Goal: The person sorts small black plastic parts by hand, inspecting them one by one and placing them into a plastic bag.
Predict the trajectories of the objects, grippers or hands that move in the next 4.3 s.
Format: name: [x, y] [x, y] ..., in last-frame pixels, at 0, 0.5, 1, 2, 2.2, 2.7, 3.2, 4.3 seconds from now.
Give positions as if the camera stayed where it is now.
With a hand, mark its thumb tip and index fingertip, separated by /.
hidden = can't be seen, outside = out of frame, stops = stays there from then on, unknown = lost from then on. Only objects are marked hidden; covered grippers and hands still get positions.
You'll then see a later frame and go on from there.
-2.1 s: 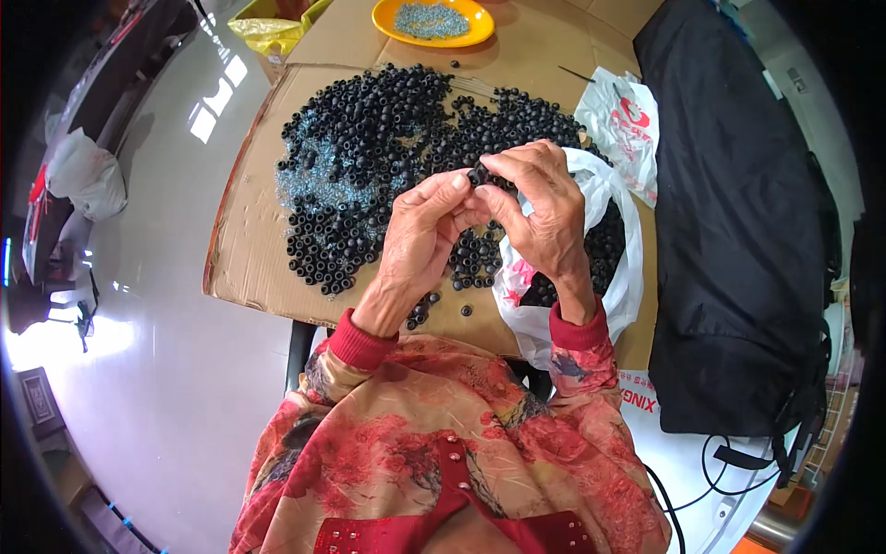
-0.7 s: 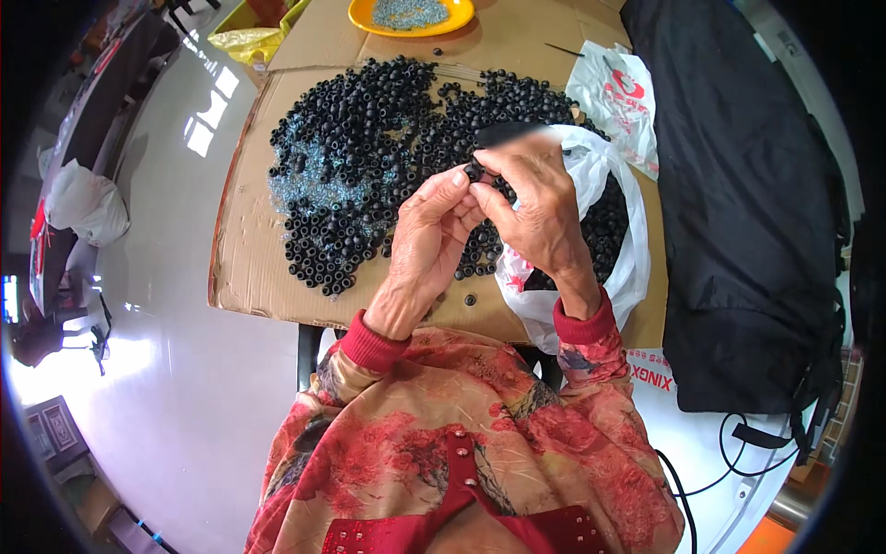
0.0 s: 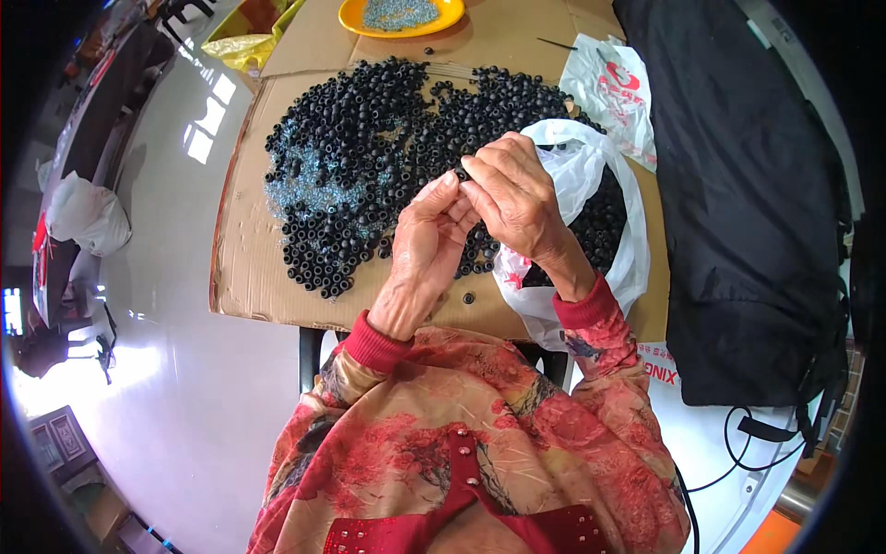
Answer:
small black plastic part: [462, 173] [491, 172] hidden hidden hidden hidden hidden hidden
small black plastic part: hidden hidden hidden [463, 194] [472, 200] [469, 168] [466, 163] [492, 161]
left hand: [446, 177]/[455, 178] [474, 180]/[487, 174] [448, 175]/[457, 171] [454, 197]/[466, 186] [458, 200]/[469, 191] [453, 164]/[464, 159] [447, 156]/[460, 157] [479, 153]/[485, 156]
right hand: [472, 183]/[471, 163] [506, 183]/[509, 164] [558, 219]/[566, 209] [484, 202]/[477, 179] [481, 204]/[476, 188] [474, 180]/[486, 165] [476, 180]/[485, 165] [503, 170]/[511, 166]

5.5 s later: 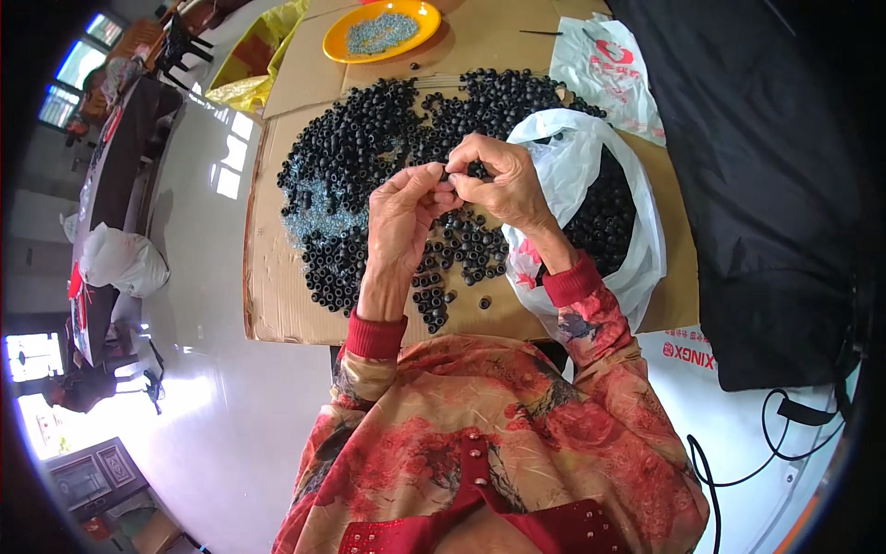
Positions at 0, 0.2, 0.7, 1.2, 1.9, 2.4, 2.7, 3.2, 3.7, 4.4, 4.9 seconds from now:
small black plastic part: [444, 175] [450, 180] [450, 180] [441, 182] [449, 181] [434, 183] [430, 182] [425, 195] [428, 193] [411, 197] [410, 203]
left hand: [428, 167]/[442, 170] [434, 174]/[447, 177] [437, 177]/[446, 176] [425, 181]/[439, 178] [436, 184]/[444, 178] [422, 183]/[427, 175] [420, 185]/[423, 175] [413, 198]/[424, 186] [412, 194]/[422, 183] [395, 195]/[416, 194] [407, 207]/[415, 192]
right hand: [459, 179]/[459, 172] [461, 184]/[465, 180] [458, 190]/[462, 187] [449, 191]/[451, 184] [458, 192]/[458, 185] [445, 187]/[443, 181] [443, 187]/[442, 181] [432, 208]/[448, 204] [440, 203]/[444, 199] [426, 204]/[420, 196] [425, 206]/[418, 200]

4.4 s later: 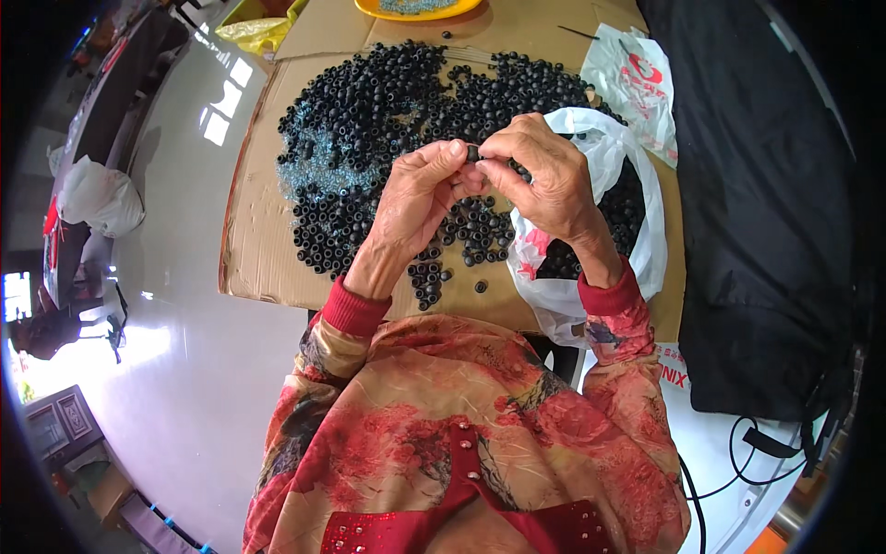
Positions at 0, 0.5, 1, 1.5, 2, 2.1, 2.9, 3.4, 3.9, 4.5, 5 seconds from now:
small black plastic part: [472, 152] [467, 159] [462, 158] [447, 153] [423, 157] [420, 158] [390, 151] [384, 150] [407, 135] [391, 136] [433, 116]
left hand: [451, 147]/[473, 151] [461, 164]/[470, 149] [460, 162]/[466, 152] [431, 155]/[446, 150] [409, 158]/[422, 156] [406, 160]/[420, 157] [372, 157]/[404, 136] [368, 156]/[397, 136] [389, 140]/[409, 128] [375, 141]/[395, 126] [402, 123]/[433, 101]
right hand: [489, 163]/[491, 152] [486, 166]/[485, 156] [482, 166]/[479, 166] [491, 171]/[493, 170] [495, 201]/[498, 196] [493, 202]/[496, 197] [400, 149]/[401, 135] [403, 153]/[392, 135] [423, 145]/[404, 122] [469, 182]/[467, 178] [482, 121]/[482, 93]

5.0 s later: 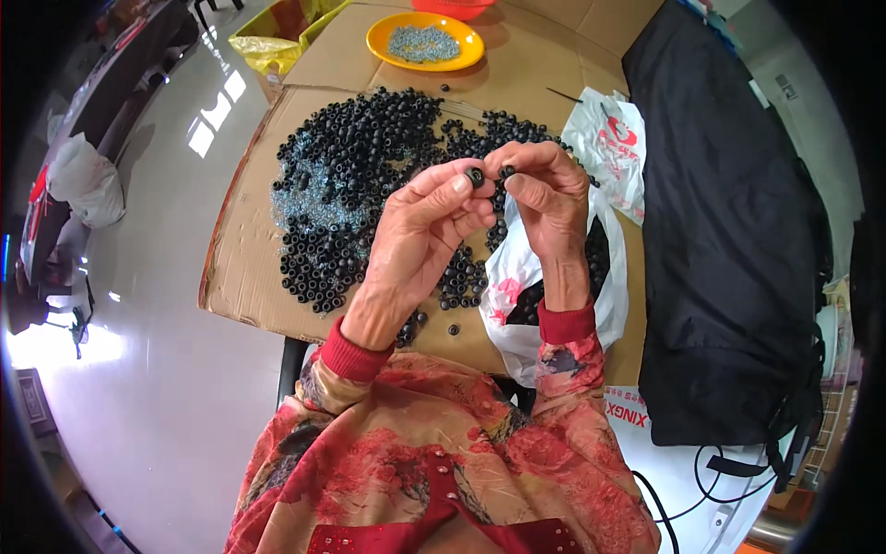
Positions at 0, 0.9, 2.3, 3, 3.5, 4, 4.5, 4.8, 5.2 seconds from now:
small black plastic part: [475, 176] [467, 187] [469, 195] [464, 193] [475, 196] [504, 208] hidden hidden hidden
left hand: [453, 177]/[474, 164] [448, 189]/[467, 175] [447, 196]/[466, 185] [442, 196]/[456, 184] [454, 199]/[467, 186] [487, 205]/[498, 197] [450, 187]/[457, 184] [433, 183]/[441, 181] [433, 188]/[442, 187]
right hand: [510, 186]/[513, 165] [487, 193]/[486, 175] [482, 189]/[475, 179] [473, 206]/[474, 178] [481, 208]/[485, 185] [515, 215]/[520, 196] [542, 254]/[546, 244] [480, 243]/[476, 238] [476, 248]/[472, 239]

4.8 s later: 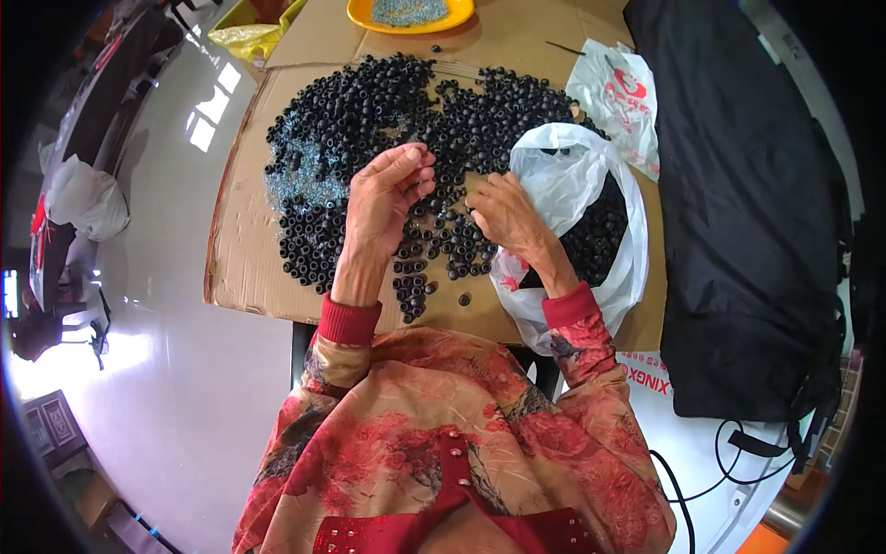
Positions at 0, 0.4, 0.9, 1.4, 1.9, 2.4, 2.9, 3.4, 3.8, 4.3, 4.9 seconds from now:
small black plastic part: hidden hidden [545, 146] [532, 147] [464, 179] [341, 168] [351, 170] [340, 168] [324, 162] [315, 153] [343, 180]
left hand: [413, 150]/[423, 147] [409, 156]/[422, 154] [522, 143]/[535, 132] [504, 137]/[526, 140] [448, 176]/[470, 178] [326, 172]/[342, 170] [336, 174]/[351, 172] [327, 171]/[343, 168] [310, 167]/[324, 163] [301, 161]/[317, 156] [328, 182]/[350, 165]
right hand: [479, 212]/[474, 206] [472, 219]/[467, 209] [548, 163]/[566, 144] [542, 159]/[550, 129] [473, 190]/[470, 164] [439, 235]/[439, 229] [462, 210]/[460, 204] [438, 223]/[438, 218] [429, 222]/[424, 220] [383, 236]/[388, 238] [360, 176]/[355, 171]

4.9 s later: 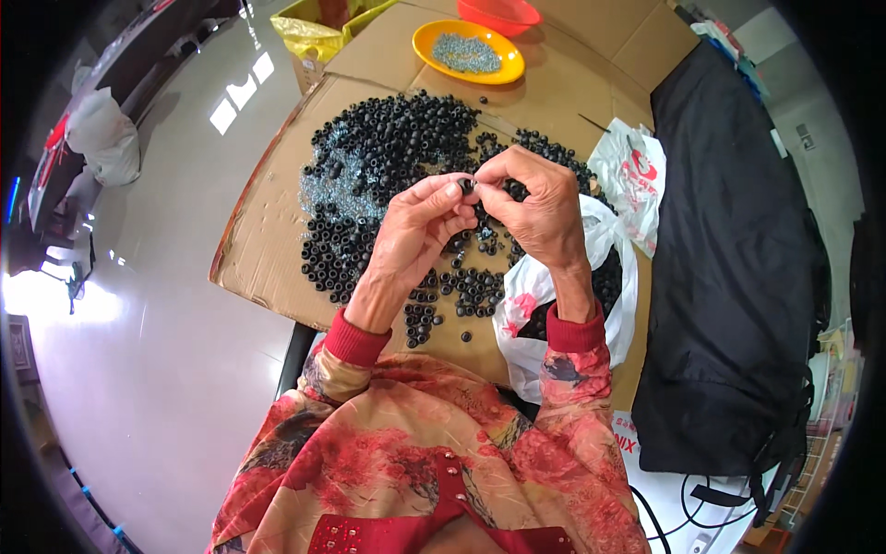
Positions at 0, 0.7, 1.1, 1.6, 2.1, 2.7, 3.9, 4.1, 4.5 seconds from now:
small black plastic part: [467, 186] [486, 183] [489, 178] [521, 149] [544, 145] [554, 120] [579, 140] [589, 144] [594, 156]
left hand: [448, 183]/[466, 176] [475, 182]/[489, 177] [476, 177]/[492, 172] [501, 153]/[524, 148] [517, 146]/[538, 140] [524, 121]/[549, 117] [555, 145]/[565, 129] [566, 148]/[578, 134] [571, 157]/[585, 146]
right hand: [488, 186]/[488, 181] [513, 200]/[512, 193] [515, 235]/[516, 234] [568, 166]/[562, 154] [564, 138]/[556, 130] [576, 117]/[568, 108] [596, 159]/[608, 124] [597, 167]/[615, 130] [598, 170]/[619, 142]

